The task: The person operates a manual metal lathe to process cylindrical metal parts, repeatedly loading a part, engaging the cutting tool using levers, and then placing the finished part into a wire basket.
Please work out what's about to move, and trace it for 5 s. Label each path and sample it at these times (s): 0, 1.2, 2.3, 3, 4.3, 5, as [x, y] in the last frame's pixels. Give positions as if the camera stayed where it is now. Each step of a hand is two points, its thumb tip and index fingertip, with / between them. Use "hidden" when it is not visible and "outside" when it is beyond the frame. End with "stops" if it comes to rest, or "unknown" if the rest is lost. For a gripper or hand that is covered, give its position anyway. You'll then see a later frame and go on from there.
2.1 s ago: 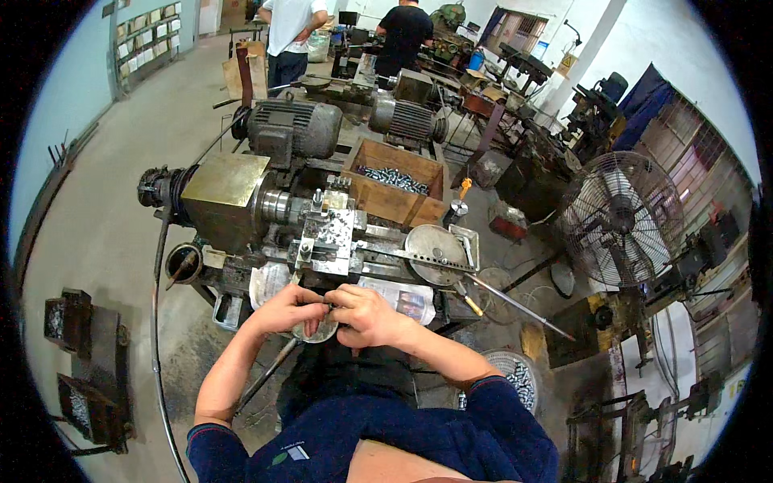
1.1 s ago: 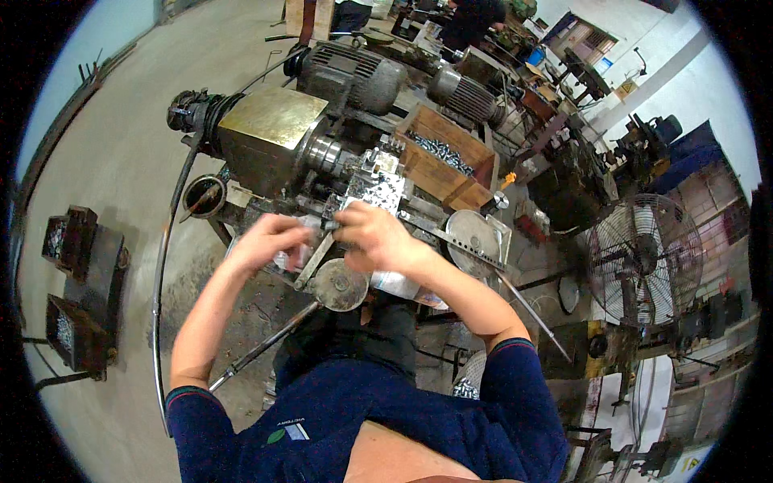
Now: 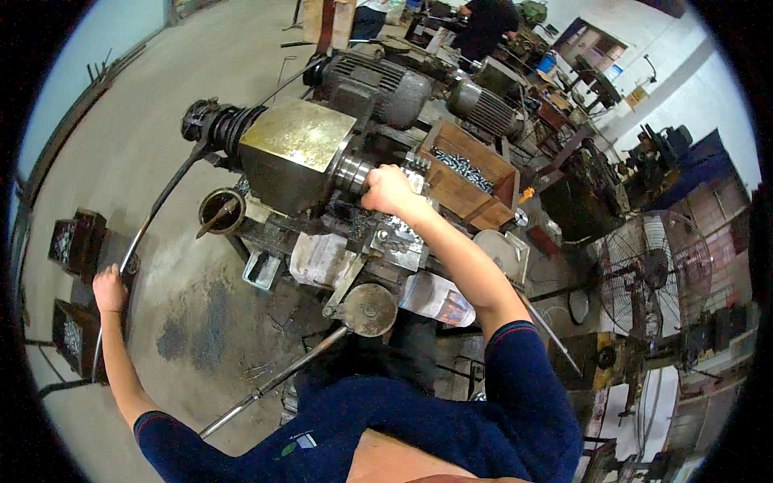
long curved clamping lever: [128, 256] [162, 263] [162, 263] [162, 263] [186, 285] [182, 260]
steel cross-feed lever with small disc: [275, 380] [275, 380] [286, 363] [288, 373] stops
steel feed lever with large disc: [547, 328] [540, 338] [516, 349] [546, 340] stops
lathe tool carriage: [401, 229] [379, 217] [402, 219] stops
left hand: [115, 279]/[115, 275] [263, 342]/[260, 329] [288, 371]/[291, 364] [260, 262]/[248, 260] [189, 300]/[177, 307] [188, 274]/[187, 278]
right hand: [372, 199]/[375, 191] [535, 345]/[542, 341] [518, 370]/[525, 369] [477, 372]/[483, 362] [380, 194]/[384, 186] [529, 353]/[533, 349]

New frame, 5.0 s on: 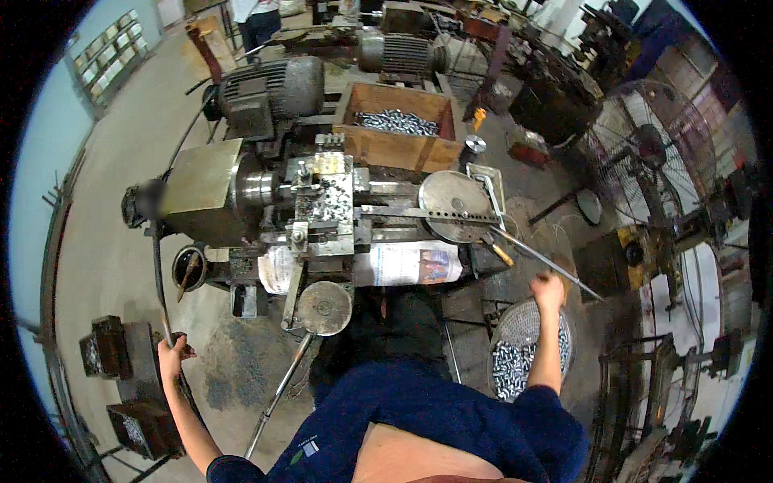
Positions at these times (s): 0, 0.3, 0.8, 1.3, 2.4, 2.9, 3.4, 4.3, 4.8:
long curved clamping lever: [165, 328] [164, 318] [166, 322] [158, 322] [163, 363] [163, 363] [168, 342] [130, 326] [144, 338]
small cylindrical metal part: hidden hidden hidden hidden [333, 281] [283, 196] [282, 184] stops
left hand: [181, 335]/[183, 339] [178, 326]/[181, 329] [180, 325]/[182, 328] [181, 299]/[176, 289] [332, 276]/[334, 283] [164, 333]/[154, 327] [193, 362]/[183, 364] [140, 331]/[131, 321] [228, 306]/[226, 301]
right hand: [535, 282]/[539, 276] [521, 364]/[527, 369] [526, 358]/[528, 360] [523, 304]/[520, 298] [353, 310]/[339, 291] [300, 220]/[300, 207] [290, 202]/[292, 192] [314, 208]/[304, 190] [530, 261]/[537, 242]

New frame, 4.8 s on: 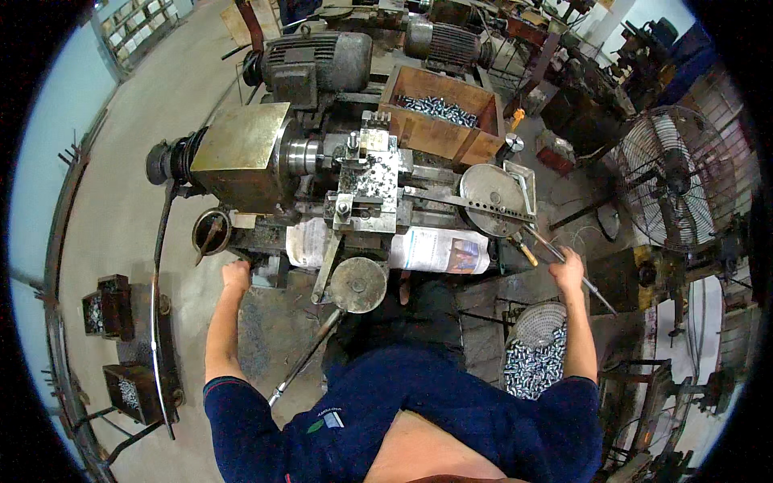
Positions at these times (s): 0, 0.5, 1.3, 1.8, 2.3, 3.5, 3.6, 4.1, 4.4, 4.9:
long curved clamping lever: [155, 308] [155, 308] [155, 308] [155, 308] [155, 308] [180, 299] [182, 298] [174, 282] [176, 276] [176, 275]
steel feed lever with large disc: [571, 268] [546, 303] [524, 312] [573, 264] stops
short black switch handle: [242, 257] [255, 266] [255, 266] [255, 266] [260, 263] hidden hidden hidden hidden hidden
left hand: [245, 277]/[243, 272] [299, 370]/[294, 358] [296, 365]/[300, 359] [282, 316]/[288, 316] [266, 265]/[257, 275] [194, 317]/[188, 330] [194, 317]/[190, 331] [186, 297]/[183, 305] [200, 293]/[197, 301] [200, 292]/[196, 299]
right hand: [554, 265]/[562, 247] [549, 328]/[556, 326] [525, 339]/[532, 339] [544, 267]/[567, 249] [490, 328]/[494, 318] [328, 182]/[326, 177] [329, 181]/[327, 177] [450, 144]/[456, 135] [477, 262]/[486, 242] [543, 339]/[549, 336]

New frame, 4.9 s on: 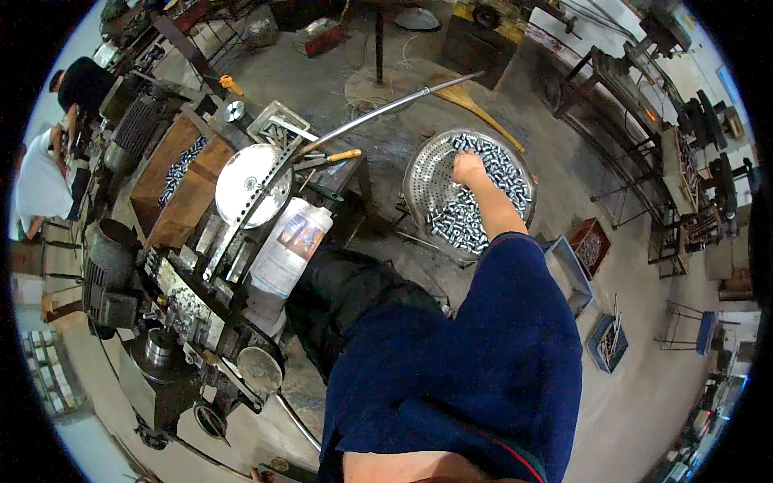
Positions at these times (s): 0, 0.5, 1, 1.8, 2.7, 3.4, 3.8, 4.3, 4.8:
long curved clamping lever: [227, 470] [232, 470] outside outside [251, 479] outside outside stops
steel feed lever with large disc: [393, 105] [393, 105] [393, 105] [393, 105] [393, 105] [393, 105] [393, 105] [396, 115] [384, 209]
lathe tool carriage: [191, 302] [191, 302] [191, 302] [191, 302] [191, 302] [191, 302] [191, 302] [205, 285] [192, 306]
small cylindrical metal part: hidden hidden [291, 260] [217, 385] [165, 330] stops
left hand: [252, 454]/[257, 459] [254, 467]/[258, 470] [225, 409]/[219, 402] [216, 380]/[227, 379] [277, 476]/[276, 479] [248, 481]/outside [264, 408]/[259, 406] [295, 423]/[287, 418] [328, 422]/[324, 420]
right hand: [457, 175]/[460, 166] [449, 186]/[456, 179] [327, 265]/[307, 257] [249, 383]/[232, 382] [182, 326]/[175, 322] [180, 325]/[161, 327] [297, 186]/[284, 174] [409, 123]/[408, 108] [422, 235]/[426, 221]

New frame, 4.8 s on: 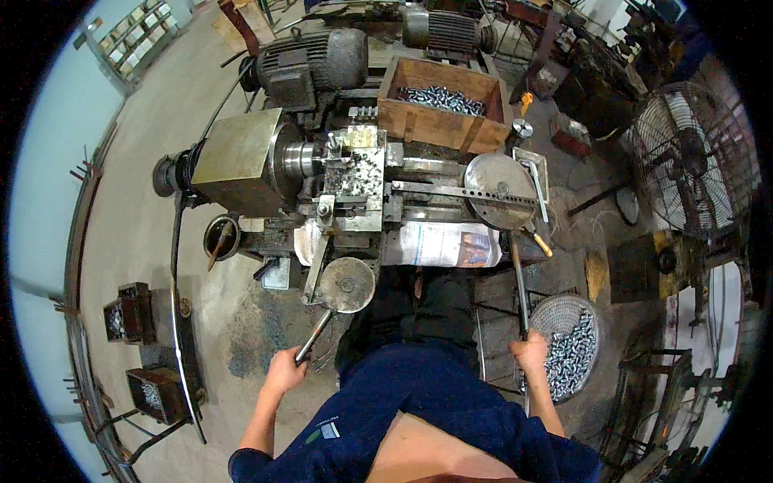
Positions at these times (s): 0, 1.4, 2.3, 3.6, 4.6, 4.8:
long curved clamping lever: [174, 314] [174, 314] [192, 300] [189, 286] [183, 339] [183, 339]
steel feed lever with large disc: [523, 304] [591, 256] stops
small cylindrical metal part: [321, 158] [321, 158] [302, 160] hidden hidden hidden
small cylindrical metal part: hidden hidden hidden hidden [353, 254] [333, 232]
left hand: [306, 362]/[305, 356] [276, 277]/[265, 277] [210, 320]/[202, 331] [200, 305]/[200, 310] [340, 259]/[341, 270] [286, 254]/[288, 256]
right hand: [516, 344]/[527, 340] [536, 265]/[541, 251] [318, 178]/[319, 169] [543, 339]/[550, 338] [359, 295]/[347, 278] [345, 260]/[335, 246]

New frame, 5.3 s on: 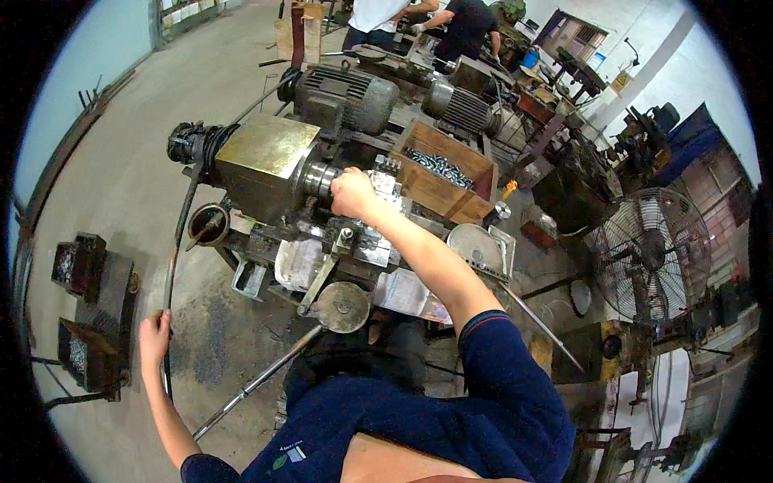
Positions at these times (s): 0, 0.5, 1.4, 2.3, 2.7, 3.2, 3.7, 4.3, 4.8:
long curved clamping lever: [169, 280] [144, 268] [139, 267] [140, 277] stops
steel cross-feed lever with small disc: [257, 382] [257, 382] [257, 382] [257, 382] [269, 366] [267, 361] [264, 372] stops
steel feed lever with large disc: [543, 326] [543, 326] [543, 326] [538, 327] [485, 360] [479, 360] [543, 328] stops
lathe tool carriage: [368, 229] [368, 229] [368, 229] [352, 219] [355, 218] [361, 215] [375, 218] stops
left hand: [171, 313]/[165, 318] [134, 302]/[129, 298] [160, 266]/[152, 258] [240, 322]/[238, 309] [277, 366]/[280, 359] [274, 364]/[282, 356] [285, 354]/[289, 350] [250, 272]/[238, 279] [239, 282]/[233, 278]
right hand: [341, 206]/[344, 198] [337, 199]/[342, 192] [372, 364]/[328, 353] [533, 338]/[541, 332] [477, 385]/[484, 385] [469, 384]/[473, 384] [528, 326]/[541, 319] [445, 369]/[449, 359] [425, 263]/[426, 242]

